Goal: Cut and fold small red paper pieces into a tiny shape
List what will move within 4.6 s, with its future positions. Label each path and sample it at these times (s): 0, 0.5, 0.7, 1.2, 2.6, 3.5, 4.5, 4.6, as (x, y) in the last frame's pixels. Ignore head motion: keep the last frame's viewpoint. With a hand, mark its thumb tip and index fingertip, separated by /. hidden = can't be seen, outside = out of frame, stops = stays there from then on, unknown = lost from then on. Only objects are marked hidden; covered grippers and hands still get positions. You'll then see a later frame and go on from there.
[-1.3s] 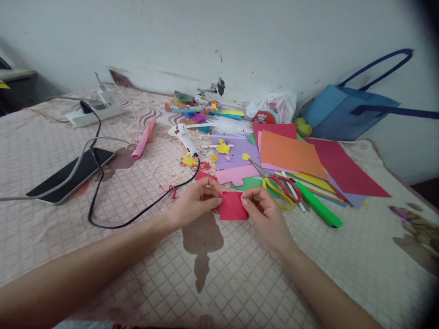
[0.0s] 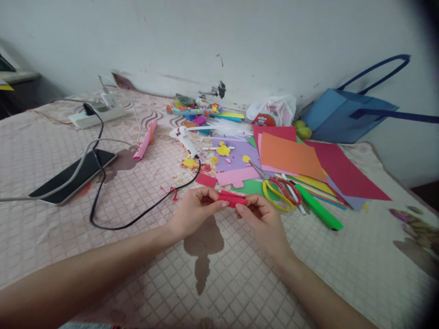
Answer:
small red paper piece: (232, 199) (231, 202) (231, 202) (229, 205) (227, 206) (227, 207) (225, 208) (226, 211)
left hand: (229, 203)/(221, 206) (229, 202)/(220, 195) (230, 202)/(225, 197) (231, 206)/(222, 210) (230, 204)/(222, 209) (229, 202)/(222, 208) (229, 207)/(222, 214) (229, 211)/(221, 217)
right hand: (238, 205)/(243, 208) (237, 206)/(240, 196) (236, 207)/(236, 202) (235, 208)/(235, 211) (233, 207)/(235, 213) (232, 206)/(234, 212) (230, 209)/(232, 212) (230, 211)/(233, 215)

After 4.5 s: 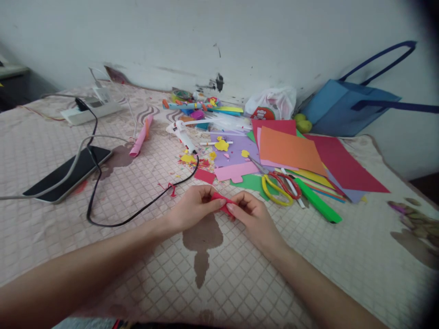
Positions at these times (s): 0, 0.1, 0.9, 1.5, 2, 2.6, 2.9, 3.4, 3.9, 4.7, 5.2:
small red paper piece: (224, 203) (224, 207) (223, 227) (226, 219) (228, 212) (227, 215) (229, 213) (229, 211) (231, 204) (231, 205) (227, 212)
left hand: (227, 202)/(220, 209) (227, 206)/(219, 213) (224, 224)/(219, 228) (227, 213)/(219, 219) (231, 205)/(222, 213) (230, 205)/(220, 213) (228, 202)/(223, 211) (231, 207)/(219, 217) (233, 213)/(225, 223) (234, 216)/(223, 222) (229, 202)/(221, 209)
right hand: (229, 204)/(231, 207) (228, 206)/(231, 210) (225, 224)/(230, 228) (228, 212)/(233, 219) (230, 206)/(237, 212) (229, 208)/(236, 215) (229, 208)/(238, 214) (231, 204)/(239, 212) (234, 200)/(238, 209) (234, 200)/(239, 210) (231, 206)/(237, 214)

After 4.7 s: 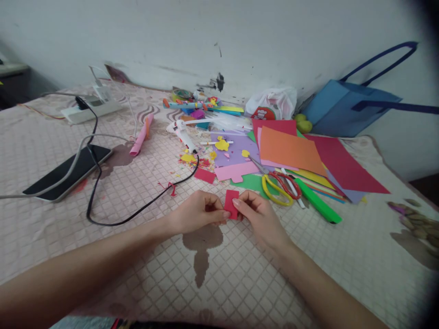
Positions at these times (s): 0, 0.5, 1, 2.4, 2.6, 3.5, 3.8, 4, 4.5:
small red paper piece: (231, 205) (227, 212) (230, 205) (231, 207) (227, 203) (225, 200) (221, 193) (224, 196) (230, 197)
left hand: (234, 216)/(224, 222) (229, 201)/(221, 209) (226, 192)/(225, 204) (235, 212)/(228, 203) (235, 217)/(227, 204) (226, 200)/(223, 204) (224, 193)/(216, 181) (223, 198)/(219, 192) (213, 204)/(227, 195)
right hand: (234, 200)/(239, 210) (231, 206)/(238, 214) (235, 203)/(237, 211) (231, 204)/(241, 215) (227, 206)/(237, 215) (233, 198)/(236, 191) (242, 198)/(233, 194) (240, 205)/(232, 188) (240, 204)/(235, 195)

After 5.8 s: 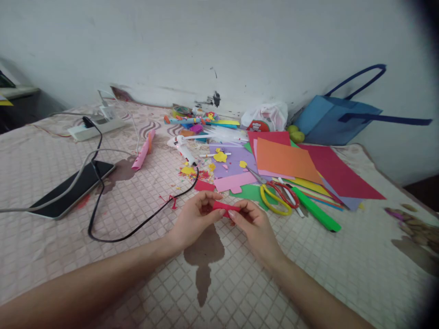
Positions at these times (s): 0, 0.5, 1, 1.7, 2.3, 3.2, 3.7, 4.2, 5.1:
small red paper piece: (225, 207) (224, 209) (223, 211) (223, 210) (224, 210) (224, 222) (225, 228) (228, 222) (230, 215)
left hand: (227, 212)/(221, 199) (228, 212)/(221, 216) (228, 212)/(222, 215) (226, 209)/(221, 213) (225, 209)/(221, 213) (224, 221)/(218, 227) (225, 226)/(216, 231) (228, 214)/(222, 224) (234, 229)/(225, 238)
right hand: (230, 211)/(232, 212) (229, 211)/(231, 216) (230, 211)/(232, 218) (230, 211)/(232, 216) (230, 211)/(231, 215) (228, 217)/(229, 219) (230, 224)/(232, 229) (233, 215)/(236, 222) (235, 210)/(238, 220)

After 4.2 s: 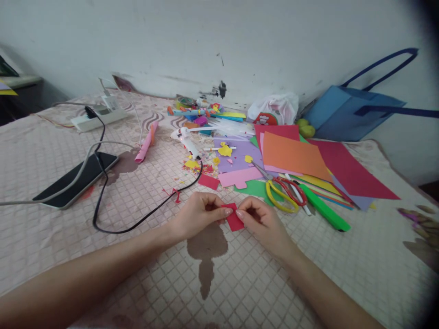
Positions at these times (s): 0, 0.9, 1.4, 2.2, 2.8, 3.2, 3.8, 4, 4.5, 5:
small red paper piece: (233, 218) (235, 211) (236, 210) (231, 216) (232, 211) (240, 204) (243, 201) (242, 202) (241, 211) (241, 213)
left hand: (233, 209)/(226, 220) (239, 225)/(229, 233) (239, 225)/(228, 229) (230, 203)/(223, 214) (234, 211)/(225, 220) (231, 203)/(231, 210) (232, 204)/(227, 209) (231, 204)/(231, 213) (232, 202)/(227, 207) (234, 208)/(230, 201)
right hand: (238, 211)/(241, 218) (240, 206)/(243, 216) (241, 206)/(244, 216) (237, 211)/(242, 220) (238, 207)/(239, 217) (242, 205)/(246, 211) (243, 204)/(244, 203) (243, 205)/(244, 203) (242, 211)/(241, 207) (240, 213)/(239, 209)

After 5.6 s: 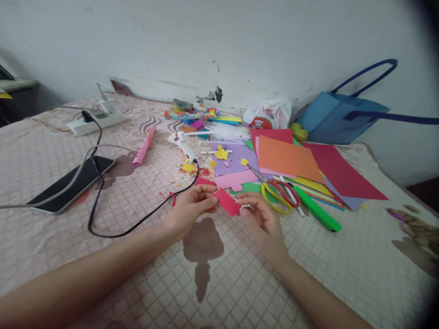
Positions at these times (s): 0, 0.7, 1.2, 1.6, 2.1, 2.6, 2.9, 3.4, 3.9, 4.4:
left hand: (222, 199)/(218, 191) (220, 197)/(216, 190) (220, 199)/(217, 191) (221, 200)/(218, 192) (225, 206)/(221, 206) (226, 204)/(221, 195) (225, 206)/(222, 205) (229, 208)/(226, 202) (227, 208)/(223, 201) (225, 203)/(220, 203)
right hand: (243, 209)/(239, 205) (238, 212)/(241, 203) (246, 201)/(239, 202) (239, 211)/(241, 206) (240, 206)/(236, 205) (242, 206)/(243, 197) (237, 212)/(239, 206) (239, 209)/(239, 209) (233, 216)/(231, 206) (236, 213)/(233, 208)

